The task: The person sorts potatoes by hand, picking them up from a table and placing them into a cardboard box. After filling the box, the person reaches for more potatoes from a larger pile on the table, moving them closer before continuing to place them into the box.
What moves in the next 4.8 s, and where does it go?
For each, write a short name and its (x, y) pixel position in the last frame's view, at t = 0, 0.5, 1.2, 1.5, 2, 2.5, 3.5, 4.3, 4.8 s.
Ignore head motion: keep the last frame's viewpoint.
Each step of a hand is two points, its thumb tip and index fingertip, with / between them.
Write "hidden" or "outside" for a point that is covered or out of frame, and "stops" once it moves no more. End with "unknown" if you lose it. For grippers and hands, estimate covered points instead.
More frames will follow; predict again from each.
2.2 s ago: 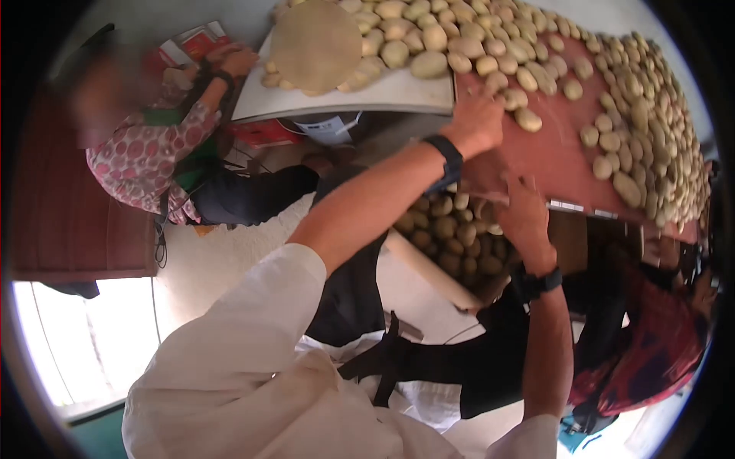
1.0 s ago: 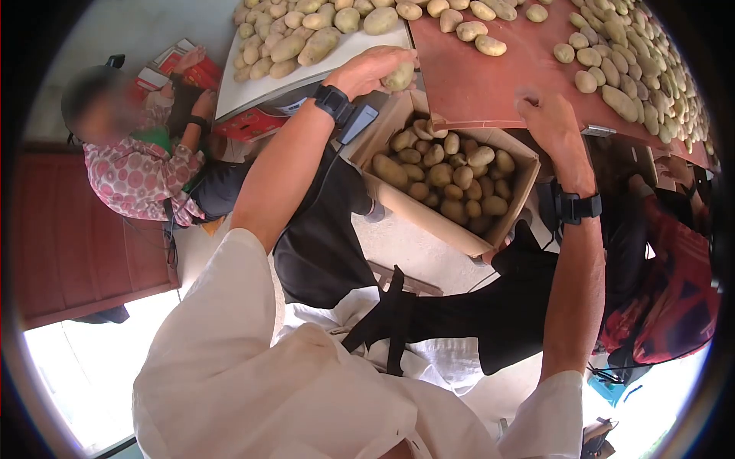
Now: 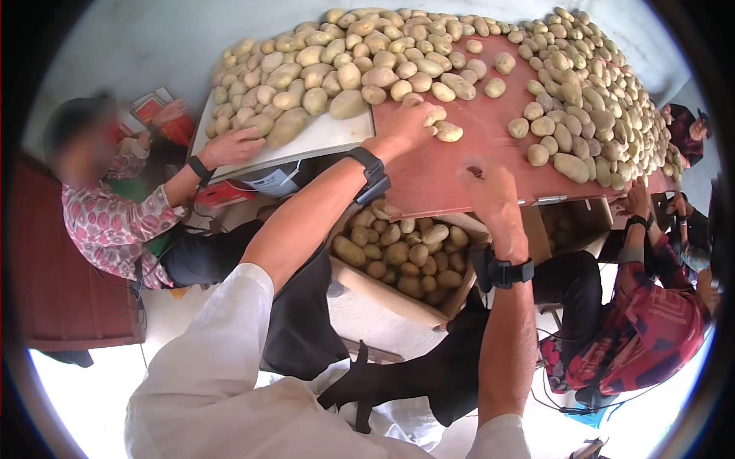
oblong pale potato: (433, 115) (435, 138) (437, 178) (443, 193) (426, 181) (373, 185) hidden hidden hidden
oval yellow potato: (448, 132) (456, 141) (460, 163) (471, 182) (493, 191) (508, 201) (518, 252) (446, 266) (425, 253)
left hand: (433, 130)/(432, 110) (451, 150)/(453, 133) (459, 169)/(457, 175) (479, 190)/(477, 191) (450, 186)/(455, 178) (391, 163)/(393, 175) (367, 198)/(368, 194) (371, 177)/(376, 176) (372, 174)/(378, 173)
right hand: (463, 173)/(468, 163) (464, 168)/(465, 160) (465, 177)/(476, 148) (453, 197)/(464, 168) (488, 206)/(491, 188) (496, 212)/(506, 196) (503, 264)/(507, 245) (437, 279)/(439, 259) (434, 273)/(432, 248)

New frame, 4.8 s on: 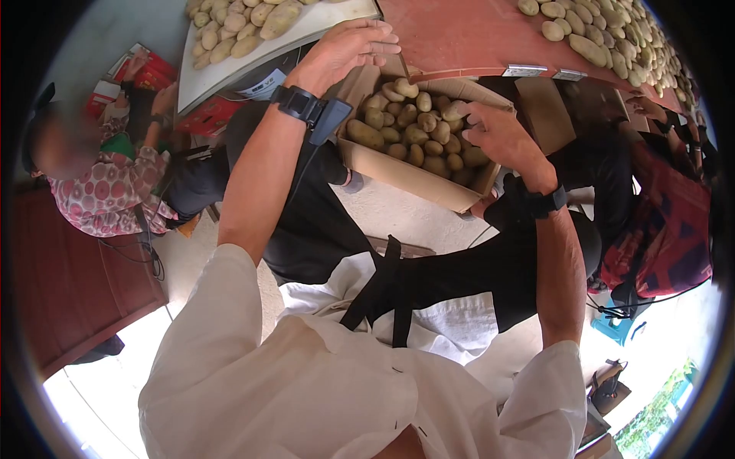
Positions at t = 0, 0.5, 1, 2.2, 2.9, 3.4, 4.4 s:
tapered pinkish potato: outside outside outside outside outside (449, 7) (463, 19)
round tan potato: outside outside outside outside outside outside (420, 8)
round yellowish potato: outside outside outside outside outside outside (440, 3)
left hand: (387, 30)/(393, 33) (383, 23)/(391, 24) (386, 4)/(393, 1) outside outside outside outside/(416, 6)
right hand: (469, 132)/(462, 108) (485, 114)/(480, 97) (524, 68)/(520, 49) outside outside outside (500, 24)/(502, 7)

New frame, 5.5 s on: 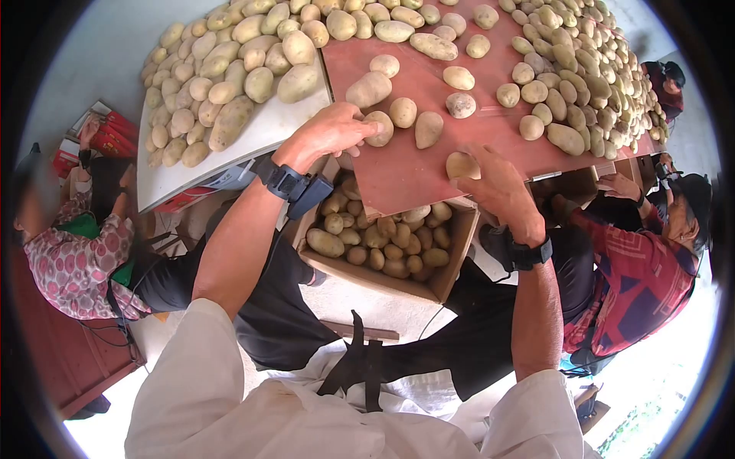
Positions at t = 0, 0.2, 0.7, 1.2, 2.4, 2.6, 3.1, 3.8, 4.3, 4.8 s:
round tan potato: (378, 129) (381, 130) (403, 150) (415, 175) (357, 158) (344, 165) hidden hidden hidden hidden
oval tan potato: (462, 166) (462, 166) (457, 171) (458, 173) (458, 172) (459, 172) (459, 174) (475, 178) hidden hidden
left hand: (381, 129)/(361, 134) (382, 130)/(365, 131) (394, 150)/(393, 134) (411, 180)/(414, 153) (348, 170)/(358, 141) (334, 178)/(344, 151) (328, 162)/(340, 147) (348, 158)/(346, 150) (352, 148)/(347, 145) (371, 134)/(364, 132)
right hand: (462, 180)/(465, 152) (462, 182)/(467, 151) (460, 182)/(460, 156) (460, 185)/(460, 156) (459, 187)/(461, 150) (459, 185)/(460, 148) (458, 186)/(460, 156) (471, 186)/(472, 180) (466, 148)/(466, 144) (426, 138)/(430, 113)

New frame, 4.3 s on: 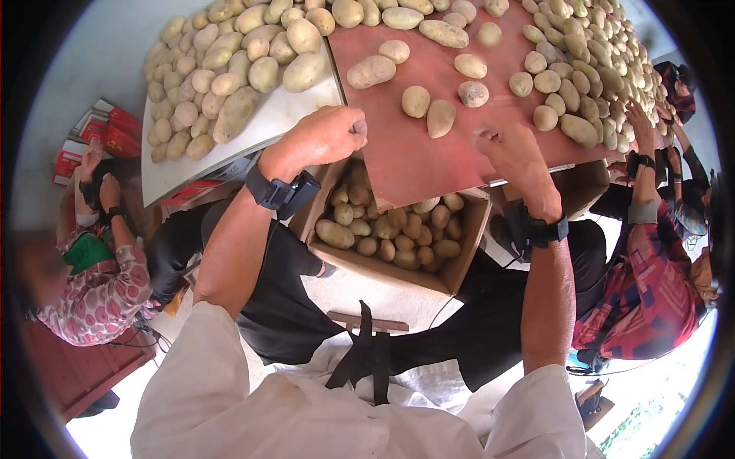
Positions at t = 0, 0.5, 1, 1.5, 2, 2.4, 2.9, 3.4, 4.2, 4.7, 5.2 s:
tapered pinkish potato: (440, 118) (437, 122) (431, 149) (435, 148) (431, 145) (438, 141) (441, 144) (443, 144) (452, 166) (468, 173) hidden
round yellowish potato: (416, 101) (416, 101) (413, 99) (412, 104) (401, 111) (396, 128) (388, 154) (341, 154) hidden hidden hidden
left hand: (361, 140)/(356, 136) (380, 125)/(373, 123) (408, 108)/(406, 80) (421, 119)/(418, 94) (402, 125)/(405, 100) (405, 119)/(403, 111) (412, 147)/(405, 153) (363, 137)/(353, 142) (371, 128)/(353, 133) (370, 120)/(353, 124) (381, 78)/(363, 56)
right hand: (479, 140)/(479, 136) (438, 130)/(442, 103) (431, 157)/(430, 129) (440, 156)/(439, 137) (434, 156)/(434, 140) (445, 151)/(439, 138) (446, 148)/(437, 137) (446, 153)/(444, 145) (453, 174)/(452, 159) (458, 182)/(466, 182) (462, 137)/(469, 143)

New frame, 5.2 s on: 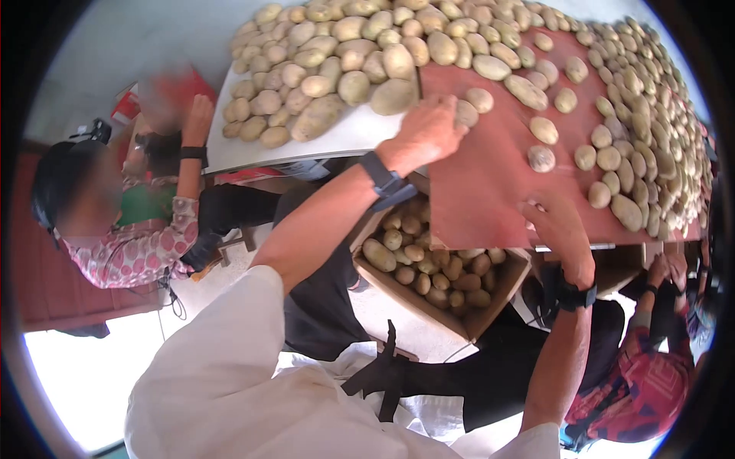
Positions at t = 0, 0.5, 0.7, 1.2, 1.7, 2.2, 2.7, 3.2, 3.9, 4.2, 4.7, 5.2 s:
large long potato: (462, 112) (481, 138) (486, 150) (488, 183) (489, 180) (488, 179) (486, 180) (475, 234) (439, 316) (435, 304) (430, 292) hidden
left hand: (464, 128)/(450, 99) (474, 153)/(473, 125) (481, 172)/(480, 146) (477, 202)/(483, 174) (479, 189)/(490, 173) (474, 192)/(490, 172) (468, 195)/(480, 174) (470, 234)/(478, 217) (441, 319)/(452, 305) (438, 305)/(441, 301) (433, 285)/(432, 289) (426, 284)/(429, 284)
right hand: (523, 206)/(528, 211) (522, 202)/(526, 206) (520, 203)/(524, 206) (525, 202)/(527, 203) (526, 204)/(528, 207) (529, 206)/(529, 207) (521, 211)/(519, 209) (512, 208)/(508, 189) (517, 283)/(523, 251) (524, 281)/(531, 268) (522, 253)/(522, 245) (525, 299)/(522, 284)

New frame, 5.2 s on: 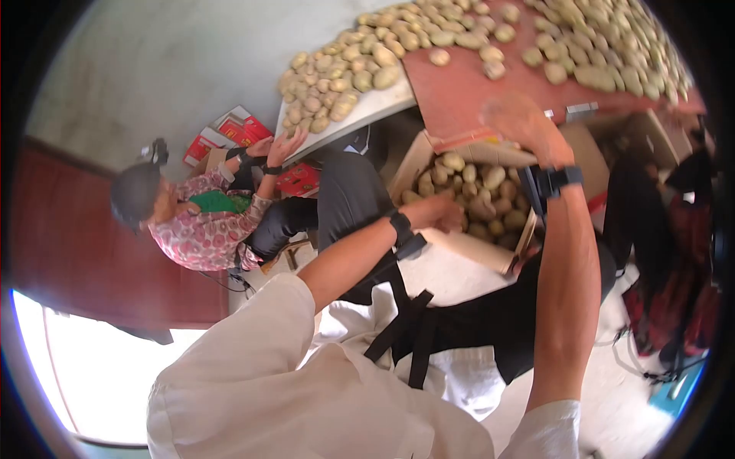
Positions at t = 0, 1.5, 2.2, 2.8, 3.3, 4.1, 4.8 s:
left hand: (455, 206)/(462, 212) (413, 121)/(426, 124) (439, 129)/(450, 135) (440, 130)/(452, 135) (440, 128)/(451, 134) (439, 128)/(452, 136) (450, 138)/(462, 143)
right hand: (493, 123)/(488, 118) (476, 130)/(477, 123) (468, 131)/(473, 123) (459, 131)/(465, 129) (453, 129)/(462, 128) (461, 130)/(465, 126) (470, 126)/(473, 123)

